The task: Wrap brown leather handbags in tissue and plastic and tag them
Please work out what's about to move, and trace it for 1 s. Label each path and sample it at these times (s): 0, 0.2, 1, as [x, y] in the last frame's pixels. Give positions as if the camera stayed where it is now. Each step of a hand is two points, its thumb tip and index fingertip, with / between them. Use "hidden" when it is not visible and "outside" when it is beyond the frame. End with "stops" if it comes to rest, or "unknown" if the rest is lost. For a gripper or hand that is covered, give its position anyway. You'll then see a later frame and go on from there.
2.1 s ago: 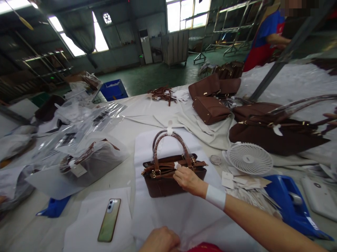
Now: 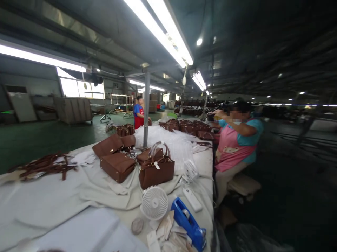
translucent white wrapping sheet: [79, 235] [79, 235] outside

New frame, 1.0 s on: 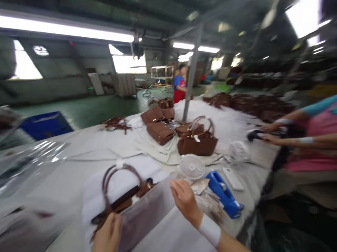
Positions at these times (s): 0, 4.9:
translucent white wrapping sheet: [147, 213] [99, 177]
right hand: [171, 192]/[166, 186] [109, 165]/[103, 164]

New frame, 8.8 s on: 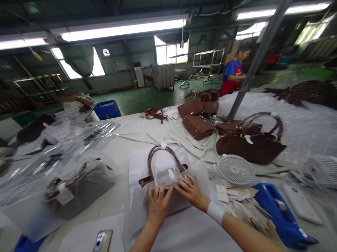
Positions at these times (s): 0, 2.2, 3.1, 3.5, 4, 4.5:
translucent white wrapping sheet: [173, 197] [175, 196] [170, 196] [169, 198] [184, 190] [180, 193]
left hand: [166, 195]/[172, 186] [168, 197]/[173, 185] [165, 191]/[169, 180] [164, 189]/[168, 178] [164, 190]/[171, 184] unknown
right hand: [184, 189]/[175, 185] [243, 235]/[247, 246] [168, 181]/[169, 189] [170, 181]/[170, 189] [184, 194]/[185, 196] [220, 233]/[221, 236]

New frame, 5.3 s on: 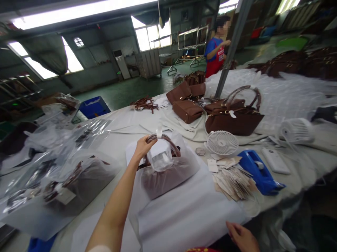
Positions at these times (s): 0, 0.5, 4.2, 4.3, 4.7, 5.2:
brown leather handbag: [164, 174] [168, 177] [175, 191] [175, 191] [165, 192] [163, 188]
translucent white wrapping sheet: [167, 178] [171, 187] [177, 195] [177, 195] [173, 190] [172, 187]
paper hang tag with string: hidden hidden hidden hidden [195, 204] [174, 190]
left hand: [157, 140]/[155, 141] [163, 154]/[160, 151] unknown
right hand: [227, 221]/[227, 231] [238, 225]/[238, 234] [207, 226]/[203, 227] [201, 220]/[200, 225] [187, 206]/[188, 206] [165, 192]/[167, 189]

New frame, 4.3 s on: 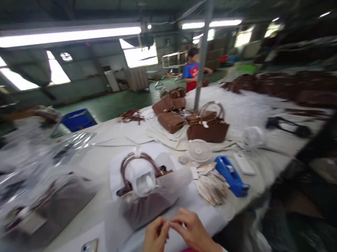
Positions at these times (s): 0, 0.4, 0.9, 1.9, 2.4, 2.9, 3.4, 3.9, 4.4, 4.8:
brown leather handbag: [147, 200] [140, 201] [139, 197] [137, 194] [134, 196] stops
translucent white wrapping sheet: [152, 204] [150, 199] [149, 196] [144, 192] [141, 195] stops
paper hang tag with string: hidden [165, 208] [146, 198] [134, 198] [136, 211] [129, 219] [140, 202] [128, 208] [124, 210] [129, 212]
left hand: [169, 221]/[170, 233] [123, 199]/[117, 191] [130, 205]/[132, 208] [114, 198]/[117, 201] [120, 200]/[123, 206] [121, 201]/[127, 205] [113, 204]/[117, 208] [124, 200]/[127, 202] [118, 199]/[119, 194] [124, 201]/[128, 203]
right hand: [169, 222]/[170, 228] [157, 211]/[160, 212] [138, 200]/[141, 198] [128, 202]/[129, 199] [134, 203]/[137, 196] [126, 214]/[126, 213] [141, 202]/[138, 201] [127, 198]/[130, 202] [126, 205]/[128, 210] [127, 199]/[131, 203]

